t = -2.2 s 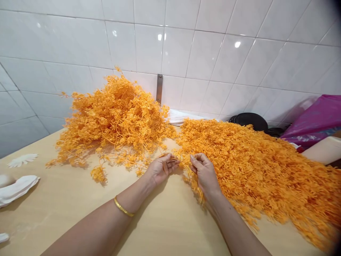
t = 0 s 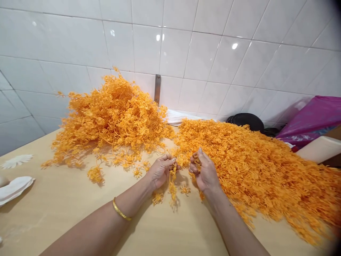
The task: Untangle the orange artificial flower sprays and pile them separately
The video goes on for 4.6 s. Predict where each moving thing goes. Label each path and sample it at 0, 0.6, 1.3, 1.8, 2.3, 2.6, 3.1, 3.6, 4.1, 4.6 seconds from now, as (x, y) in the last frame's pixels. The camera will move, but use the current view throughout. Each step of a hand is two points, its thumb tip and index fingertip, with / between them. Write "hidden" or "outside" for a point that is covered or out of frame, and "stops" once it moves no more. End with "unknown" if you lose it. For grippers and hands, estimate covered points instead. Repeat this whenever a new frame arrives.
orange artificial flower spray: (174, 178) (174, 181) (171, 175) (177, 179) (180, 176) (178, 178) (180, 175) (174, 165) (172, 166) (173, 168)
left hand: (179, 161)/(173, 161) (186, 168)/(180, 166) (172, 158)/(168, 156) (175, 159)/(172, 159) (179, 164)/(176, 163) (182, 168)/(177, 168) (179, 165)/(179, 163) (171, 157)/(168, 157) (172, 157)/(169, 157) (174, 163)/(172, 156)
right hand: (199, 148)/(198, 156) (188, 155)/(192, 157) (198, 149)/(195, 158) (176, 164)/(178, 167) (181, 158)/(185, 164) (179, 159)/(181, 167) (187, 153)/(189, 162) (198, 150)/(199, 155) (167, 168)/(170, 161) (171, 170)/(177, 182)

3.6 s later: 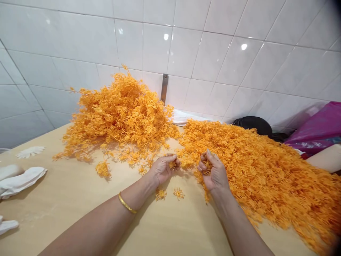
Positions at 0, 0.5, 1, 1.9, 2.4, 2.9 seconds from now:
left hand: (177, 156)/(174, 156) (178, 157)/(175, 157) (180, 162)/(178, 156) (176, 155)/(175, 149) (184, 162)/(181, 156) (185, 162)/(182, 161)
right hand: (205, 151)/(206, 156) (173, 168)/(175, 161) (177, 169)/(183, 181) (188, 165)/(185, 165) unknown

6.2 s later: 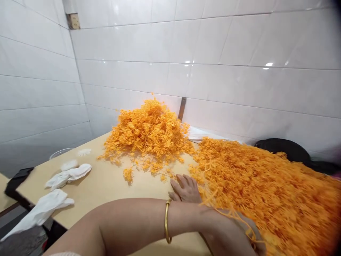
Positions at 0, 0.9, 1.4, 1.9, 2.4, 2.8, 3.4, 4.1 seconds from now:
right hand: (171, 193)/(170, 182) (172, 196)/(177, 185) (170, 200)/(168, 185) (190, 183)/(187, 172) (195, 181)/(196, 175) (203, 176)/(204, 175) (210, 177)/(208, 172) (219, 180)/(219, 173)

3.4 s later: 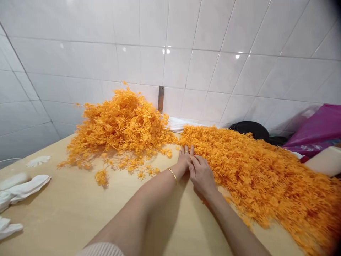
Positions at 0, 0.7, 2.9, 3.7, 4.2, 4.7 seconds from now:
orange artificial flower spray: hidden hidden (167, 176) (176, 199) (150, 200) (172, 198)
left hand: (193, 158)/(191, 147) (175, 158)/(174, 150) (208, 223)/(204, 210) (164, 206)/(169, 198) (155, 135)/(153, 138) (151, 139)/(151, 142)
right hand: (189, 165)/(187, 160) (199, 165)/(198, 159) (193, 173)/(193, 179) (191, 191)/(188, 186) (160, 181)/(158, 184) (185, 189)/(182, 189)

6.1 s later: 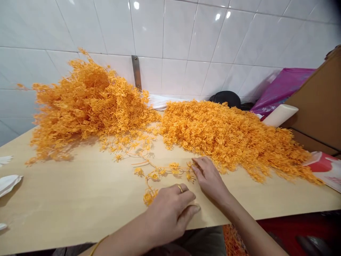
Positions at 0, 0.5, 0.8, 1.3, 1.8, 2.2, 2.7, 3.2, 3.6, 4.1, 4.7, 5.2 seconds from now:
orange artificial flower spray: (158, 174) (154, 178) (163, 171) (155, 168) (155, 176) (147, 179) (146, 178) (137, 181) (138, 180) (139, 181) (141, 177) (149, 177)
left hand: (194, 203)/(193, 210) (165, 187)/(161, 187) (175, 186)/(168, 164) (177, 171)/(177, 171) (180, 181)/(181, 197) (171, 178)/(175, 189) (172, 179)/(177, 195) (159, 171)/(170, 173) (161, 171)/(172, 174) (162, 170)/(171, 180) (168, 182)/(174, 188) (164, 178)/(167, 188)
right hand: (195, 166)/(192, 160) (186, 182)/(185, 170) (185, 175)/(185, 178) (188, 173)/(187, 166) (182, 172)/(183, 183) (199, 167)/(197, 165) (178, 184)/(183, 194) (189, 173)/(187, 170) (160, 186)/(161, 194) (165, 224)/(176, 241) (185, 158)/(182, 158) (162, 169)/(164, 174)

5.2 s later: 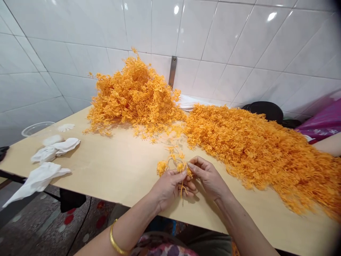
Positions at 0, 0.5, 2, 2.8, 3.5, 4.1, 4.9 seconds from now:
orange artificial flower spray: (175, 166) (181, 166) (187, 166) (182, 166) (180, 163) (181, 165) (182, 165)
left hand: (190, 171)/(191, 181) (189, 170)/(184, 176) (193, 172)/(186, 181) (192, 173)/(184, 183) (189, 172)/(188, 181) (195, 176)/(192, 186) (195, 178)/(187, 187)
right hand: (190, 163)/(190, 168) (191, 173)/(193, 171) (204, 160)/(204, 166) unknown

